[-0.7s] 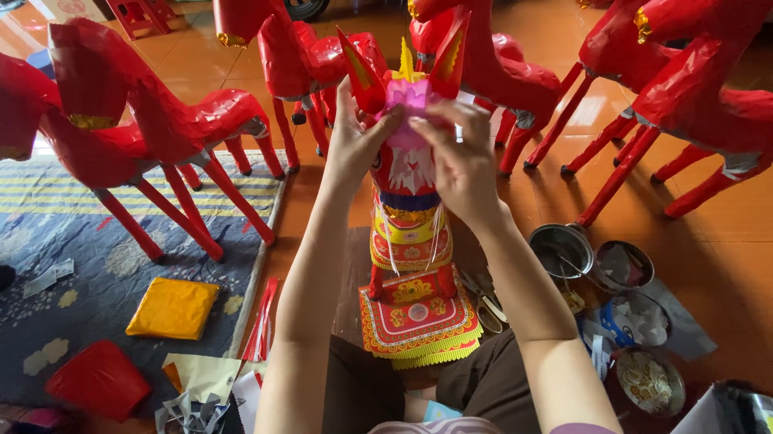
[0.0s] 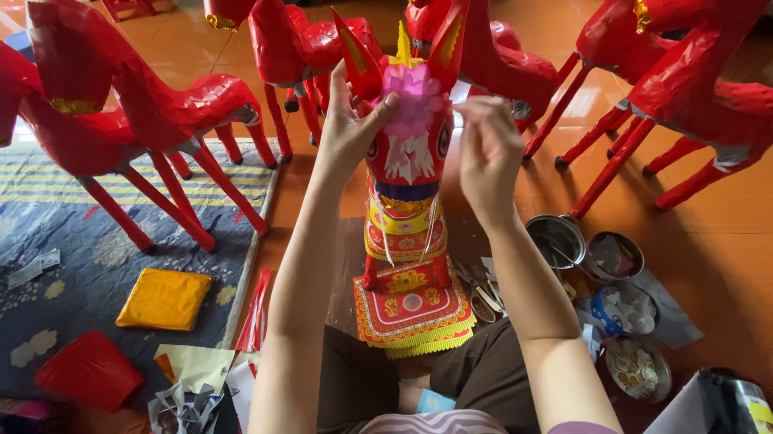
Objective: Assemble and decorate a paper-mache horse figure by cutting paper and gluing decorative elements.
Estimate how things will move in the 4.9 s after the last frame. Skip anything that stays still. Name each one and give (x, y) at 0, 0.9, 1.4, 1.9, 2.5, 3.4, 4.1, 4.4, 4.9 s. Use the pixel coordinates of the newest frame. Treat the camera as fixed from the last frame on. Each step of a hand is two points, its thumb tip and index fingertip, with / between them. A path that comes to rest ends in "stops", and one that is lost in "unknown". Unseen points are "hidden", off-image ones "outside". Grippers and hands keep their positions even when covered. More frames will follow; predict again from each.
decorated paper horse with pink flower: (406, 190) (406, 190) (406, 190) (406, 190) (418, 198) (446, 129) (656, 188) (771, 212) outside
left hand: (394, 99)/(353, 58) (397, 97)/(362, 62) (387, 102)/(364, 59) (372, 129)/(340, 72) (366, 274)/(355, 268) (370, 256)/(368, 251) (552, 243)/(548, 201) (560, 365)/(560, 359) (566, 367)/(566, 369)
right hand: (468, 118)/(455, 110) (433, 102)/(458, 55) (426, 130)/(411, 116) (451, 147)/(443, 154) (450, 282)/(458, 264) (436, 268)/(436, 260) (622, 283)/(631, 297) (719, 277)/(721, 286) outside

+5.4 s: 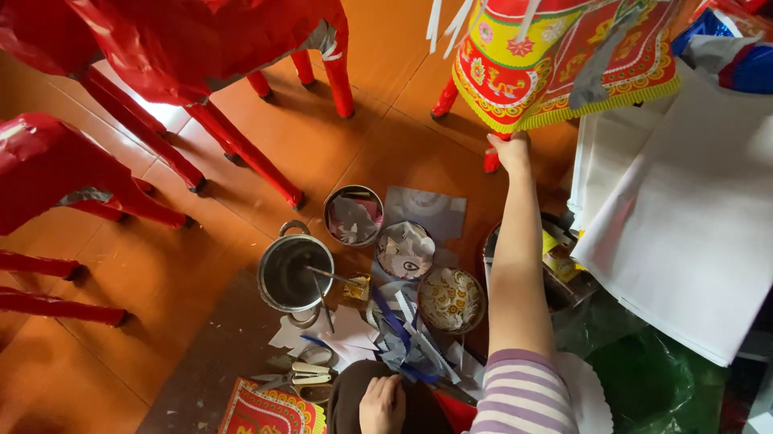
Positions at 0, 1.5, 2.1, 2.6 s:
decorated paper horse with pink flower: (556, 60) (518, 56) (518, 56) hidden
plain red paper-mache horse: (211, 42) (222, 20) (25, 274) outside
left hand: (397, 381)/(400, 377) (395, 371)/(396, 371) (392, 395)/(392, 394) outside
right hand: (488, 134)/(500, 128) (194, 112)/(208, 101) outside outside

